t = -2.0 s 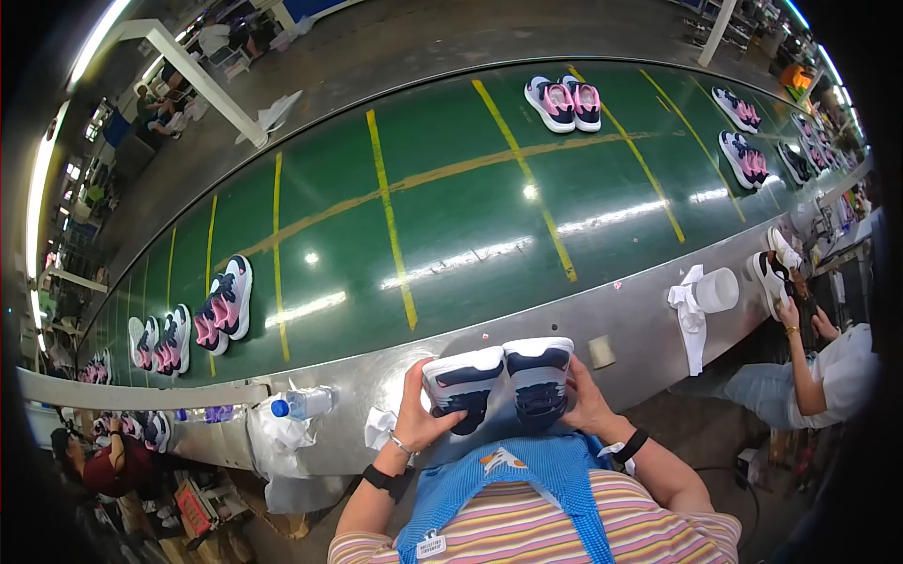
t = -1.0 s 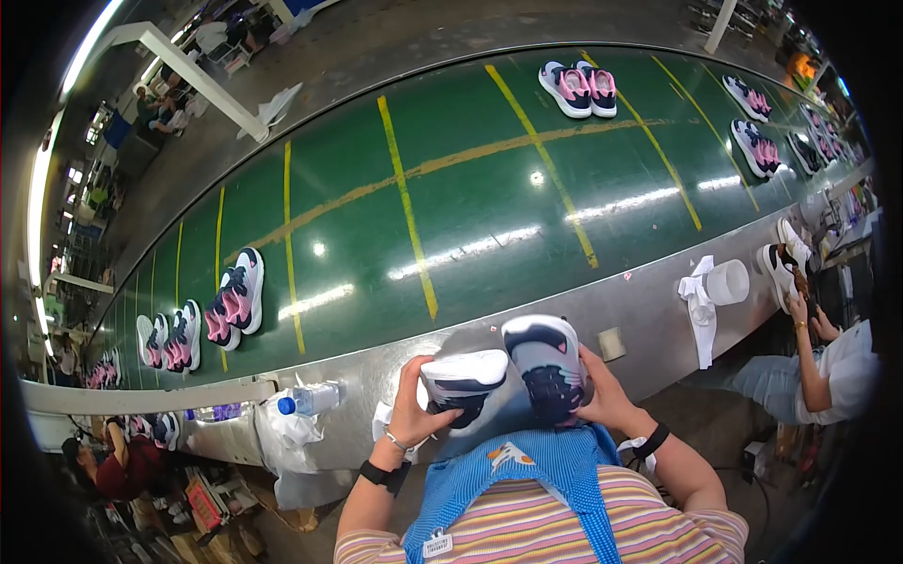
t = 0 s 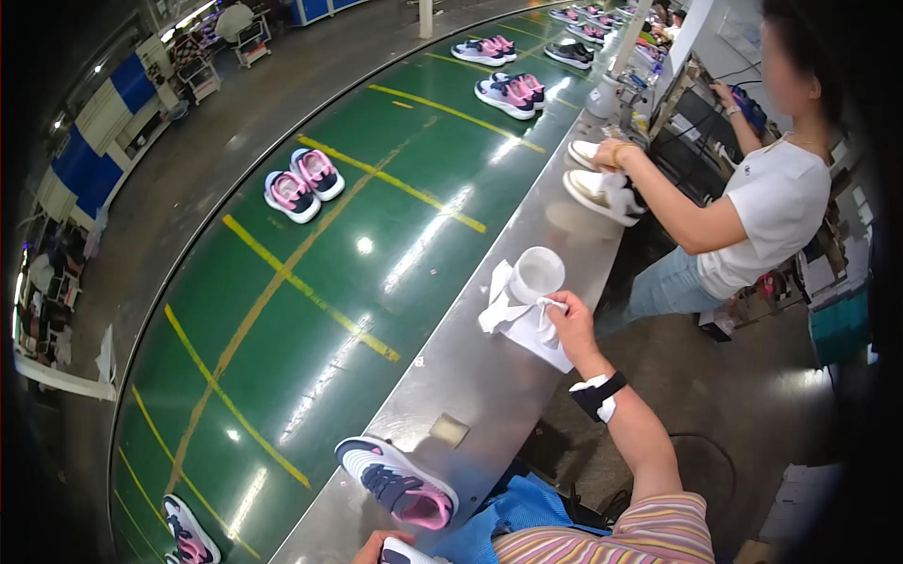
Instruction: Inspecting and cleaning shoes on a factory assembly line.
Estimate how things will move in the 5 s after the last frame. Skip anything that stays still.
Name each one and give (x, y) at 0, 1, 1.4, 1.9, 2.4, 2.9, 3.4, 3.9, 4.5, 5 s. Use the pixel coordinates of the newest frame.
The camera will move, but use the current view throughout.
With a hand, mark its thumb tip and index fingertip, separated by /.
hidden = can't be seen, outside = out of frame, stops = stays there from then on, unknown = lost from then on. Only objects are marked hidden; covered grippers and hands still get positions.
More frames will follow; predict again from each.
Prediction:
navy, white and pink sneaker: (406, 554) outside outside outside outside outside outside (371, 524) (367, 516) (359, 519)
white cleaning cloth: (545, 324) (462, 507) outside outside outside outside (423, 554) (507, 315) (524, 349) (524, 349)
left hand: outside/(405, 538) (395, 563)/(384, 528) outside outside outside outside outside/(358, 560) (318, 498)/(342, 494) (386, 550)/(375, 533) (362, 541)/(364, 526)
right hand: (546, 307)/(543, 300) (561, 290)/(552, 280) outside outside outside outside (424, 554)/(415, 555) (514, 322)/(512, 305) (434, 498)/(416, 480) (413, 495)/(402, 488)

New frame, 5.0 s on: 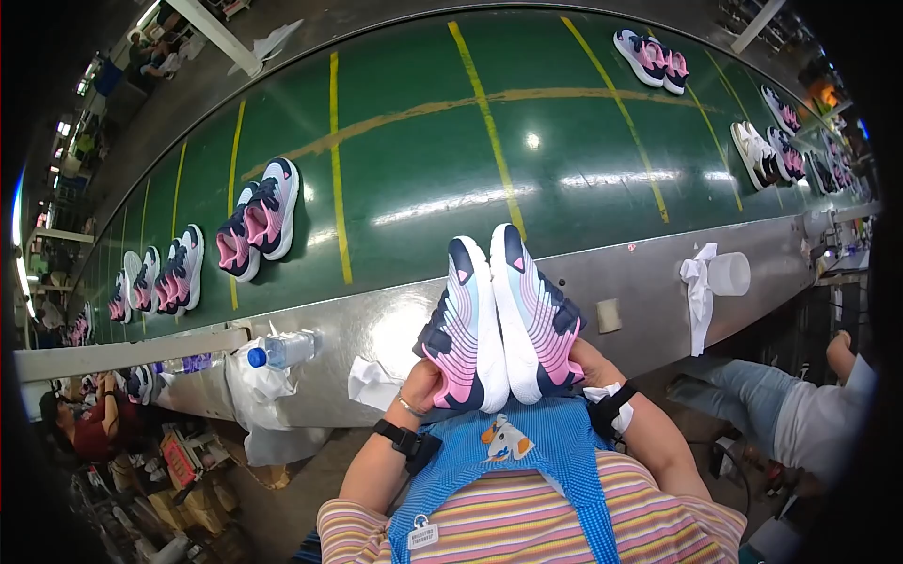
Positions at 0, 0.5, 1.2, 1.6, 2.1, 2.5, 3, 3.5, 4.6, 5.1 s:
navy, white and pink sneaker: (466, 327) (465, 333) (458, 332) (455, 342) (440, 336) (429, 328) (420, 318) (412, 308) (414, 312) (415, 321)
navy, white and pink sneaker: (533, 313) (535, 322) (522, 324) (529, 327) (523, 319) (520, 307) (504, 291) (498, 285) (470, 282) (472, 317)
left hand: (447, 350)/(462, 337) (444, 345)/(462, 333) (444, 358)/(422, 326) (431, 359)/(429, 326) (411, 348)/(421, 324) (402, 326)/(414, 311) unknown
right hand: (544, 341)/(531, 328) (545, 339)/(528, 338) (541, 350)/(549, 311) (558, 334)/(543, 311) (557, 315)/(537, 305) (551, 298)/(533, 291) (535, 279)/(520, 274) (539, 268)/(514, 265) (516, 291)/(490, 280) (499, 335)/(498, 318)

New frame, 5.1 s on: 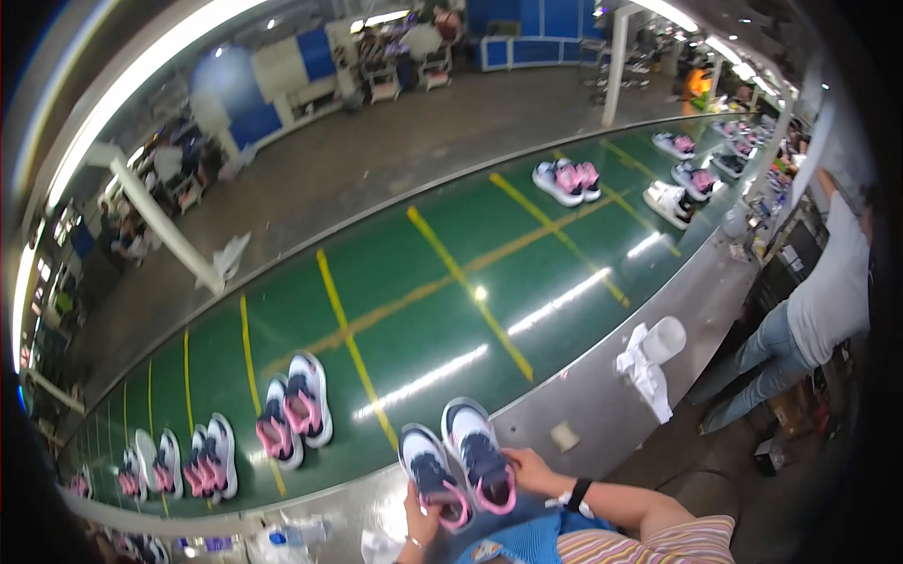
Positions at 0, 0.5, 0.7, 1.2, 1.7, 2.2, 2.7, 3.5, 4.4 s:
navy, white and pink sneaker: (432, 475) (453, 424) (503, 296) (522, 256) stops
navy, white and pink sneaker: (478, 455) (495, 391) (535, 267) (557, 246) stops
navy, white and pink sneaker: (279, 423) (279, 423) (279, 423) (277, 428) (387, 478) (402, 494) (399, 498) (391, 535) (393, 553)
navy, white and pink sneaker: (309, 400) (309, 400) (309, 400) (306, 403) (435, 461) (451, 469) (464, 476) (457, 482) (457, 482)
beige rubber cleaning block: (563, 437) (563, 437) (563, 437) (563, 437) (563, 437) (563, 437) (563, 437) (523, 455) (396, 519)
left hand: (438, 502)/(409, 485) (454, 467)/(428, 449) (385, 451)/(358, 430) (319, 453)/(303, 435) (446, 523)/(433, 503) (399, 520)/(390, 501) (387, 515)/(405, 504) (387, 557)/(397, 543) outside
right hand: (506, 461)/(500, 450) (518, 441)/(508, 441) (551, 322)/(542, 317) (525, 314)/(521, 290) (593, 515)/(591, 512) (476, 491)/(479, 465) (487, 500)/(477, 482) (517, 466)/(534, 443) (409, 517)/(427, 513)

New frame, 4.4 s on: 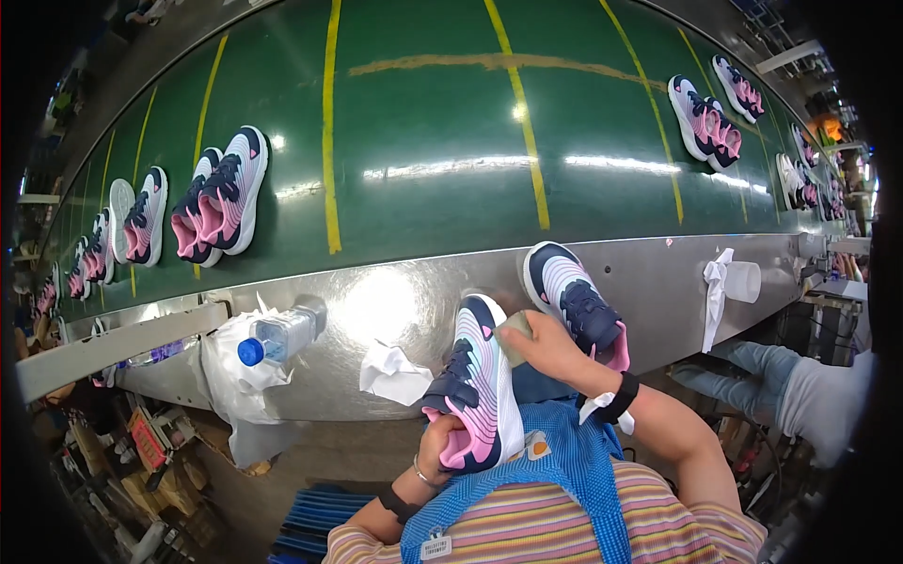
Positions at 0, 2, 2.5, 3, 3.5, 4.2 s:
navy, white and pink sneaker: (476, 385) (551, 332) (555, 340) (633, 410) (680, 393) (706, 372)
white cleaning cloth: (713, 303) (713, 303) (713, 303) (713, 303) (707, 305) (717, 328)
beige rubber cleaning block: (514, 336) (636, 301) stops
left hand: (462, 418)/(476, 405) (481, 352)/(450, 299) (472, 357)/(450, 312) (490, 440)/(496, 353) (579, 377)/(550, 357) (604, 374)/(590, 351)
right hand: (502, 332)/(516, 332) (596, 345)/(611, 304) (603, 347)/(625, 308) (601, 362)/(582, 322) (698, 288)/(699, 282) (736, 300)/(733, 299)

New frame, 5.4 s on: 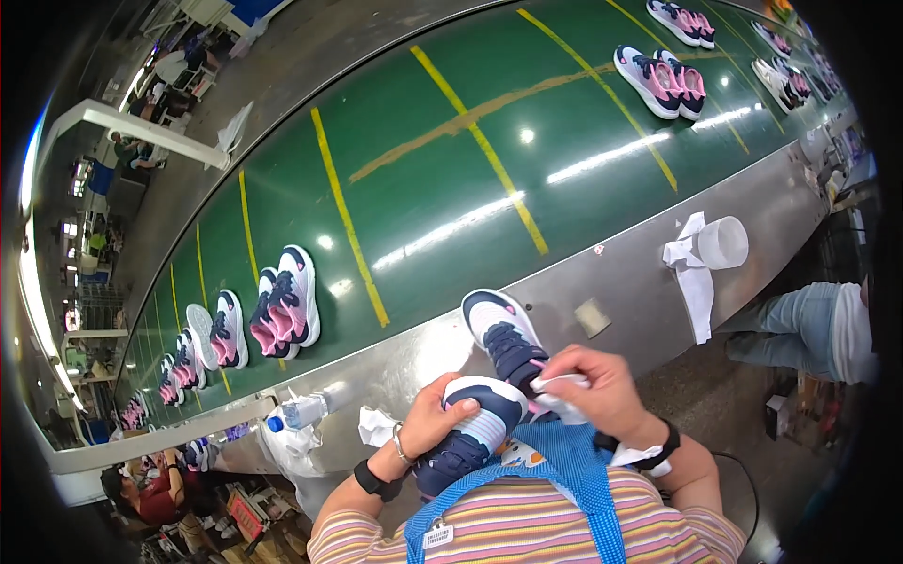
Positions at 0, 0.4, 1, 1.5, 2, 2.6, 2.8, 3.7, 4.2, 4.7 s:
navy, white and pink sneaker: (471, 430) (438, 455) (447, 465) (453, 468) (470, 460) (432, 388) (446, 382) (431, 368) (430, 369) (409, 383)
white cleaning cloth: (559, 391) (484, 416) (498, 446) (492, 441) (488, 442) (685, 262) (672, 302) stops
left hand: (477, 403)/(473, 392) (456, 445)/(442, 428) (453, 461)/(439, 440) (461, 468)/(444, 446) (465, 469)/(450, 445) (385, 341)/(415, 338) (411, 346)/(427, 349) (418, 398)/(429, 384) (416, 399)/(428, 380) (404, 413)/(388, 378)
right hand: (551, 387)/(547, 378) (452, 427)/(458, 421) (473, 461)/(473, 452) (461, 453)/(465, 448) (470, 459)/(468, 450) (682, 281)/(700, 254) (617, 341)/(628, 299) (524, 385)/(504, 365) (515, 388)/(502, 368) (522, 397)/(519, 351)

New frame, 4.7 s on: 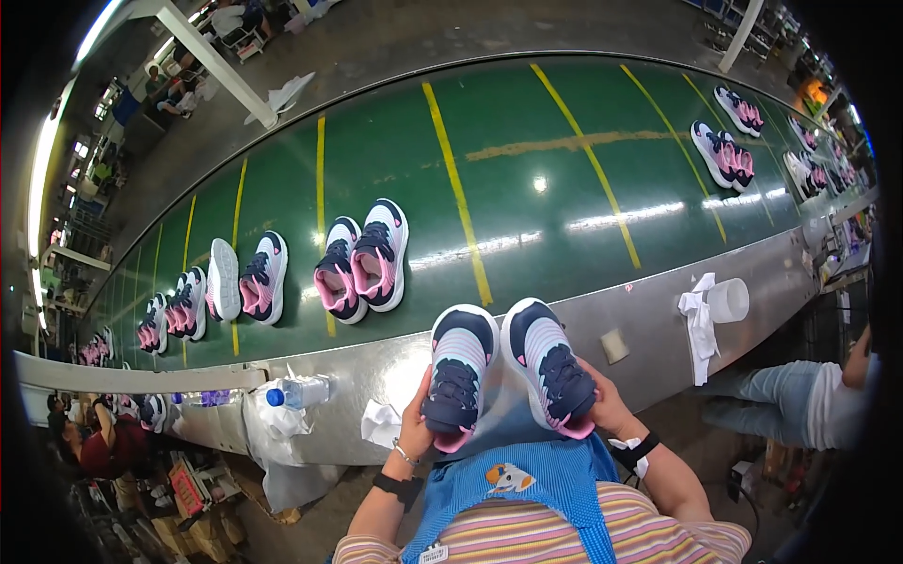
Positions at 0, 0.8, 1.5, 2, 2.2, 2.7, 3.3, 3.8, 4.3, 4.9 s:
navy, white and pink sneaker: (457, 376) (464, 369) (441, 369) (432, 360) (432, 358) (426, 348) (432, 357) (475, 310) (518, 110) (509, 114)
navy, white and pink sneaker: (549, 368) (523, 361) (526, 355) (525, 334) (522, 333) (513, 336) (480, 355) (532, 292) (555, 101) (547, 110)
navy, white and pink sneaker: (340, 271) (340, 271) (340, 271) (340, 271) (340, 271) (340, 271) (340, 271) (340, 271) (343, 265) (387, 368)
navy, white and pink sneaker: (381, 255) (381, 255) (381, 255) (381, 255) (381, 255) (381, 255) (381, 255) (381, 255) (385, 252) (453, 372)
left hand: (447, 406)/(434, 369) (459, 407)/(432, 372) (418, 361)/(424, 349) (405, 336)/(431, 335) (404, 334)/(430, 332) (395, 333)/(424, 329) (417, 376)/(426, 368) (420, 374)/(416, 358) (386, 332)/(378, 303) (417, 446)/(402, 412)
right hand: (569, 401)/(569, 360) (549, 393)/(567, 352) (546, 336)/(532, 334) (556, 312)/(535, 312) (556, 311)/(535, 310) (553, 312)/(527, 306) (501, 390)/(501, 370) (513, 365)/(508, 346) (549, 159)/(544, 127) (468, 426)/(490, 376)

